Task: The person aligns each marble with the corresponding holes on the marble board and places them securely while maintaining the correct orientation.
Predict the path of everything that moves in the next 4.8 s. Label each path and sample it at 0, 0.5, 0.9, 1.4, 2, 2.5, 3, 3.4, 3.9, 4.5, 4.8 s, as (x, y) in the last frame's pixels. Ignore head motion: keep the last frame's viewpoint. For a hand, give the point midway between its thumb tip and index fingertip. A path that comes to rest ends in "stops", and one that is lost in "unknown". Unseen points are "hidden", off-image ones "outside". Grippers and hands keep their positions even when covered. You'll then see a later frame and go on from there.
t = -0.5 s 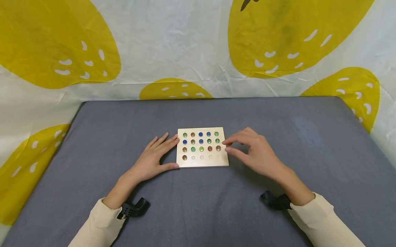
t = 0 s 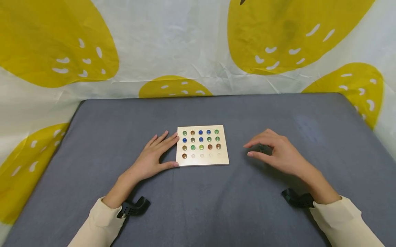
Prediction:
right hand: (252, 153) (258, 155) (261, 156) (260, 156) (259, 156) (258, 155) (257, 155) (257, 155) (257, 155) (256, 154) (254, 153)

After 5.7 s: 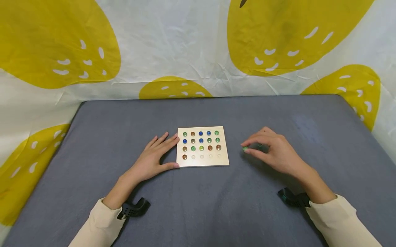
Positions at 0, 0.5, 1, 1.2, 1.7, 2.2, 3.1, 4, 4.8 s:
green glass marble: (245, 148) (234, 147) (221, 149) (215, 149) (202, 151) (196, 154) (194, 158) stops
right hand: (249, 151) (237, 149) (223, 151) (217, 152) (205, 153) (198, 156) (196, 159) stops

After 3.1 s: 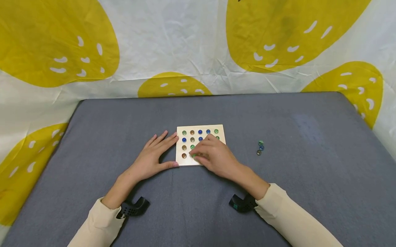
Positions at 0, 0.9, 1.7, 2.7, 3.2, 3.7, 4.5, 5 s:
right hand: (195, 157) (196, 158) (196, 158) (221, 150) (240, 152) (255, 152) (263, 154) (263, 155)

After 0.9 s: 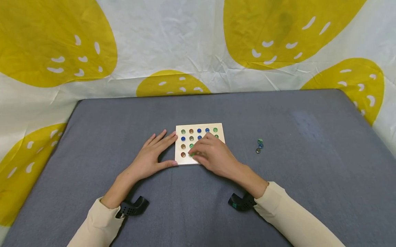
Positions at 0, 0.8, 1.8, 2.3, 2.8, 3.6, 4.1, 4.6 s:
right hand: (194, 157) (194, 157) (220, 148) (239, 150) (254, 150) (262, 152) stops

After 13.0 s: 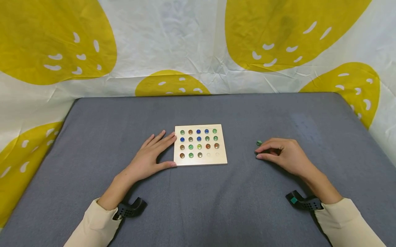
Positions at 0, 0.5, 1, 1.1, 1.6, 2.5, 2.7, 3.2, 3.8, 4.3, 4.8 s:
blue glass marble: (257, 154) (257, 154) (257, 155) (258, 155) (257, 155) (253, 149) (249, 148) (232, 146) (216, 147) (210, 152) (208, 154)
right hand: (262, 155) (262, 157) (262, 157) (262, 157) (262, 158) (257, 151) (252, 150) (235, 148) (218, 149) (212, 153) (210, 156)

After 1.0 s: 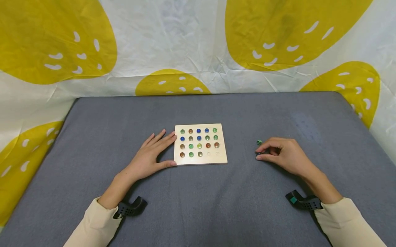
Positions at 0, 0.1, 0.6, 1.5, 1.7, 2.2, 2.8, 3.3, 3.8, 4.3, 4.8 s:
blue glass marble: (257, 154) (258, 154) (257, 154) (253, 148) (249, 147) (232, 145) (216, 146) (210, 151) (209, 154) stops
right hand: (262, 156) (262, 156) (262, 157) (257, 151) (252, 149) (235, 148) (218, 149) (212, 153) (210, 156) stops

